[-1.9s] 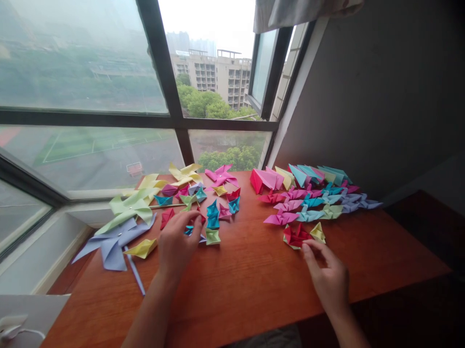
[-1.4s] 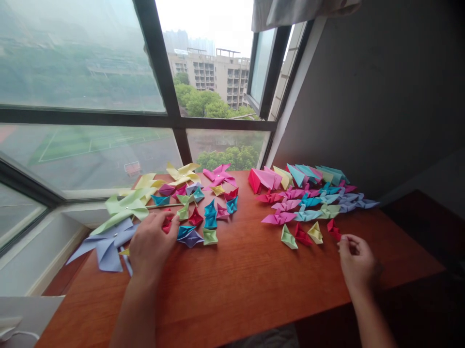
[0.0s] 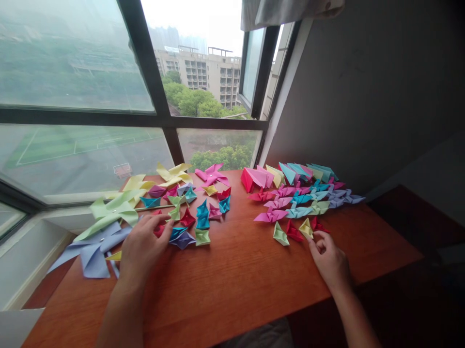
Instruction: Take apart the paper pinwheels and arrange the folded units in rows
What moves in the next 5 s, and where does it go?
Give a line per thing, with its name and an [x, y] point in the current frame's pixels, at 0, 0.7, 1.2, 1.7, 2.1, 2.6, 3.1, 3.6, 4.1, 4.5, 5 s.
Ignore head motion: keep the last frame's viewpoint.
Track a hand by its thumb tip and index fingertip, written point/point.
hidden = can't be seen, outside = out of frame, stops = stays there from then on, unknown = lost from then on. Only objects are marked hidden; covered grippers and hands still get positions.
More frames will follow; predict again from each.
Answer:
red paper boat: [187, 219] [187, 219] [187, 220] [188, 208] [234, 236] [283, 224] [337, 226] [329, 225] stops
left hand: [171, 221]/[170, 219] [172, 224]/[171, 223] [183, 226]/[183, 222] [185, 221]/[187, 219] [222, 241]/[229, 239] [197, 227]/[202, 223] stops
right hand: [309, 239]/[314, 236] [311, 239]/[315, 232] [316, 238]/[318, 232] [319, 240]/[321, 232] [253, 243]/[250, 232] [293, 231]/[292, 227] [346, 234]/[347, 232] [339, 233]/[340, 233] stops

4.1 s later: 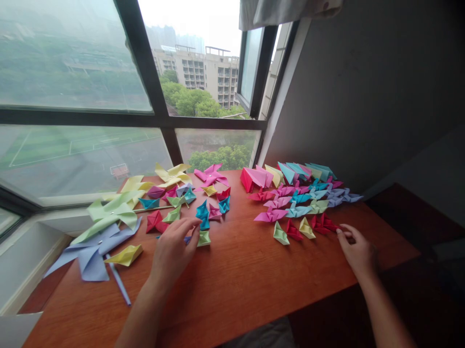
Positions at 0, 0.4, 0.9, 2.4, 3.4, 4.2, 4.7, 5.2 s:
teal paper boat: hidden hidden hidden [175, 235] [216, 229] [320, 217] [348, 220] [341, 219]
left hand: [198, 228]/[202, 224] [199, 229]/[202, 225] [199, 229]/[202, 225] [182, 230]/[184, 229] [208, 229]/[205, 234] [209, 232]/[209, 239] [204, 228]/[203, 235] [203, 228]/[203, 235]
right hand: [338, 231]/[340, 227] [339, 231]/[338, 226] [340, 231]/[338, 228] [342, 240]/[341, 232] [229, 257]/[218, 241] [332, 231]/[330, 223] [358, 225]/[356, 225] [349, 226]/[349, 225]

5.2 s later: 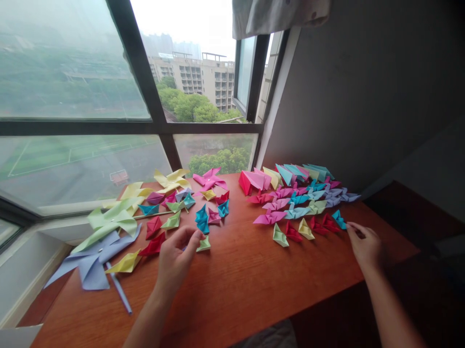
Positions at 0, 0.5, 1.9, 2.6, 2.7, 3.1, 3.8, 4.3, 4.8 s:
light green paper boat: [203, 245] [203, 245] [203, 245] [203, 245] [203, 245] [203, 245] [202, 244] [205, 246] [217, 244]
left hand: [203, 233]/[203, 240] [203, 233]/[202, 239] [204, 233]/[203, 240] [188, 227]/[187, 226] [182, 228]/[178, 217] [200, 237]/[199, 232] [195, 242]/[200, 239] [197, 243]/[202, 242] [209, 239]/[211, 240]
right hand: [348, 226]/[349, 225] [350, 226]/[348, 225] [349, 227]/[349, 224] [361, 228]/[359, 225] [361, 231]/[358, 226] [282, 250]/[276, 244] [238, 256]/[230, 252] [239, 256]/[231, 250] [238, 259]/[233, 248]

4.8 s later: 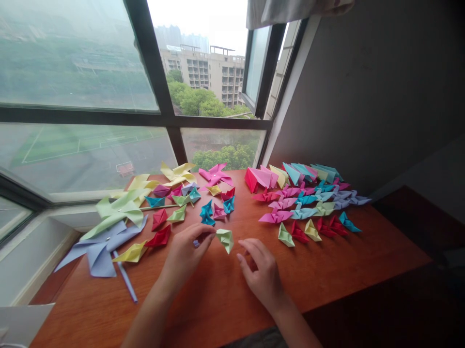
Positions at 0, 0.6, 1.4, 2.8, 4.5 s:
light green paper boat: [225, 240] [233, 245] [265, 238] [357, 217] [359, 218]
teal paper boat: [208, 221] [208, 221] [208, 221] [208, 221] [226, 235]
left hand: [214, 234]/[216, 235] [222, 240]/[224, 243] [220, 238]/[223, 239] [220, 239]/[223, 241] [217, 240]/[218, 244]
right hand: [243, 255]/[238, 244] [241, 261]/[233, 253] [280, 253]/[275, 246] [369, 226]/[365, 222] [321, 256]/[315, 249]

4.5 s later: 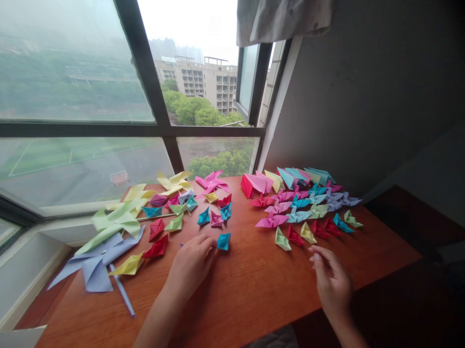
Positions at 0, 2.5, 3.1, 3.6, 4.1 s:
teal paper boat: [224, 242] [364, 218] [362, 216] stops
left hand: [215, 248]/[216, 252] [214, 243]/[219, 233] [214, 243]/[218, 235] [200, 236]/[202, 229] [189, 242]/[189, 241]
right hand: [317, 258]/[312, 252] [376, 222]/[375, 221] [373, 223]/[371, 218] unknown

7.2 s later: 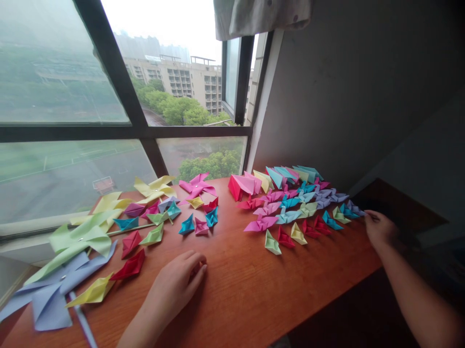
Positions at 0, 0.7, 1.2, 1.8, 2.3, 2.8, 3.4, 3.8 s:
pink paper boat: [201, 227] [201, 227] [201, 227] [201, 227] [201, 227] [199, 232] [198, 245] [213, 262]
left hand: [204, 266]/[204, 274] [203, 266]/[203, 273] [204, 266]/[204, 274] [185, 251]/[188, 248] [178, 249]/[182, 238] [190, 255]/[195, 238] [195, 255]/[197, 234] [207, 273]/[214, 255]
right hand: [366, 217]/[364, 213] [366, 217]/[365, 212] [365, 217]/[364, 211] [348, 234]/[347, 226] [221, 249]/[212, 242] [207, 240]/[202, 237] [205, 259]/[200, 261] [223, 276]/[218, 279]

